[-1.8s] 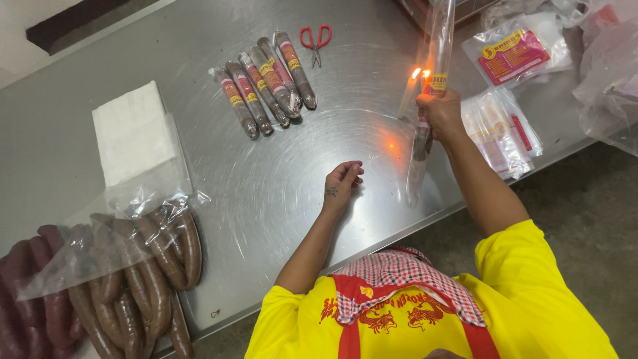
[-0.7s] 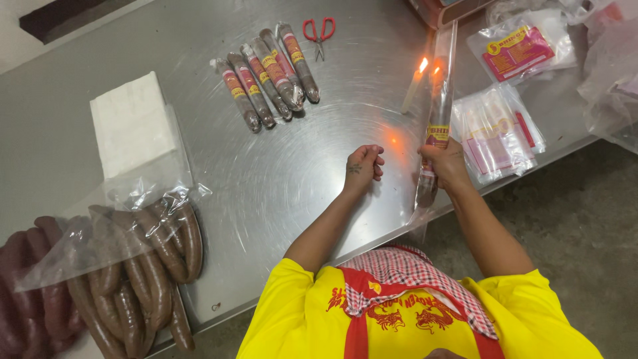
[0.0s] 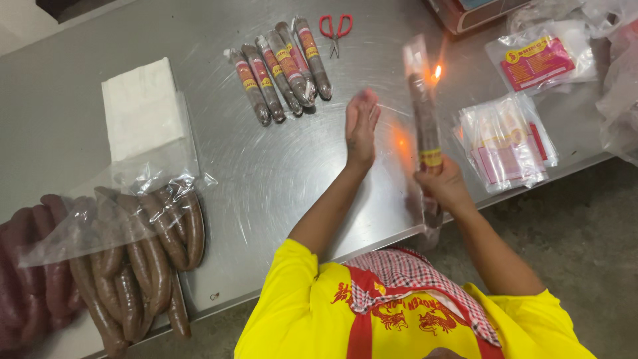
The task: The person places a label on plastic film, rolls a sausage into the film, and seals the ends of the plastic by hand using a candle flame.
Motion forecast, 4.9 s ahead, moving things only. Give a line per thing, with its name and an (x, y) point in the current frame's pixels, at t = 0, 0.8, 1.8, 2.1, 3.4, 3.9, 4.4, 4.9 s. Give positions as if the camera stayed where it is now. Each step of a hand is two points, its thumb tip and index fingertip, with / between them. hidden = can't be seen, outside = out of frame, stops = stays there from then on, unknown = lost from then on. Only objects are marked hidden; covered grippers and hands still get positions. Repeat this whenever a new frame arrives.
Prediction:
sausage wrapped in labeled plastic film: (430, 152) (427, 140) (454, 75) (426, 108) (459, 123) (448, 102) (435, 126) (446, 143)
left hand: (363, 106)/(367, 94) (430, 119)/(429, 108) (360, 118)/(367, 119) (368, 88)/(375, 79) (396, 166)/(391, 145) (378, 161)/(376, 147) (350, 113)/(362, 114) (326, 97)/(342, 91)
right hand: (417, 174)/(424, 169) (418, 195)/(419, 169) (430, 109)/(439, 96) (406, 152)/(418, 137) (445, 146)/(451, 142) (435, 121)/(444, 116) (427, 151)/(431, 138) (436, 166)/(440, 158)

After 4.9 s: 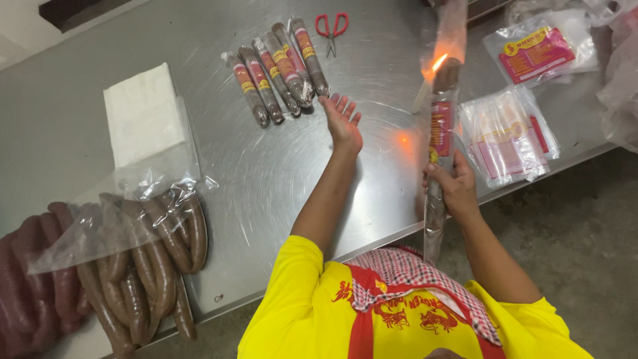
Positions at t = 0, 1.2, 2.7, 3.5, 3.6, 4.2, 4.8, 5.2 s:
sausage wrapped in labeled plastic film: (440, 143) (410, 185) (343, 241) (363, 224) (356, 207) (348, 169) (377, 199) (447, 189)
left hand: (319, 101)/(337, 95) (317, 134)/(312, 98) (285, 243)/(285, 253) (299, 234)/(297, 245) (295, 219)/(292, 230) (288, 176)/(283, 183) (312, 158)/(314, 159) (391, 118)/(399, 116)
right hand: (430, 166)/(434, 158) (413, 207)/(411, 176) (389, 221)/(402, 214) (354, 227)/(355, 203) (340, 190)/(347, 165) (323, 168)/(333, 144) (369, 187)/(362, 203) (453, 201)/(431, 193)

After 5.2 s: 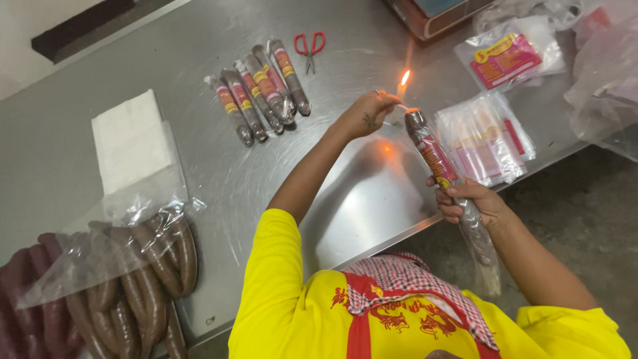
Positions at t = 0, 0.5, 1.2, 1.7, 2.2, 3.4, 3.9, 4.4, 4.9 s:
sausage wrapped in labeled plastic film: (447, 177) (463, 138) (455, 136) (448, 139) (452, 137) (412, 201) (448, 244) (414, 216) (392, 175)
left hand: (387, 107)/(395, 104) (406, 55)/(412, 49) (407, 53)/(410, 45) (407, 53)/(407, 44) (412, 61)/(410, 59) (395, 240)/(380, 223) (383, 230)/(393, 204) (394, 221)/(410, 234) (346, 174)/(349, 192)
right hand: (453, 190)/(431, 183) (466, 148)/(445, 142) (467, 145)/(438, 139) (464, 141)/(433, 134) (469, 141)/(438, 131) (426, 201)/(436, 176) (463, 269)/(451, 268) (396, 215)/(402, 185) (386, 215)/(380, 181)

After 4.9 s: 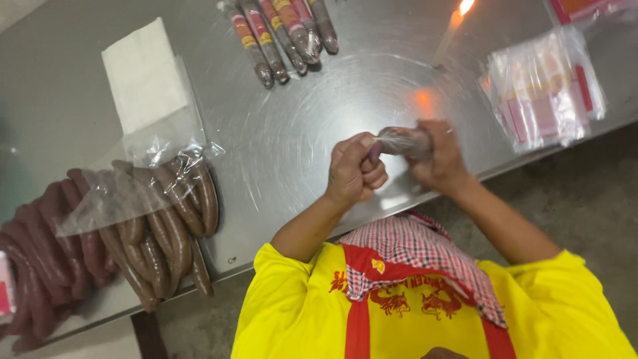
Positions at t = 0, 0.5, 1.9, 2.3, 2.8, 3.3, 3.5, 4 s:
sausage wrapped in labeled plastic film: (417, 144) (414, 130) (537, 69) (539, 72) (542, 66) stops
left hand: (364, 140)/(366, 161) (346, 134)/(345, 156) outside/(442, 18) outside/(442, 17) outside/(447, 9) stops
right hand: (405, 187)/(402, 149) (382, 187)/(379, 157) (527, 90)/(557, 61) (531, 87)/(553, 63) (535, 88)/(554, 70) (541, 86)/(576, 54) (537, 94)/(568, 68) (539, 100)/(575, 63)

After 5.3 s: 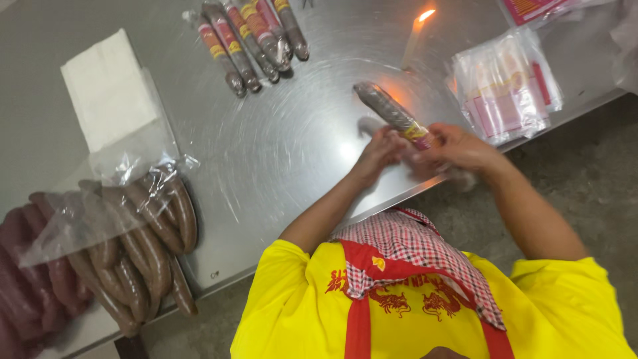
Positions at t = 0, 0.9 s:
sausage wrapped in labeled plastic film: (411, 131) (338, 136)
left hand: (394, 135)/(398, 129) (333, 135)/(336, 132)
right hand: (417, 158)/(419, 140) (354, 180)/(357, 155)

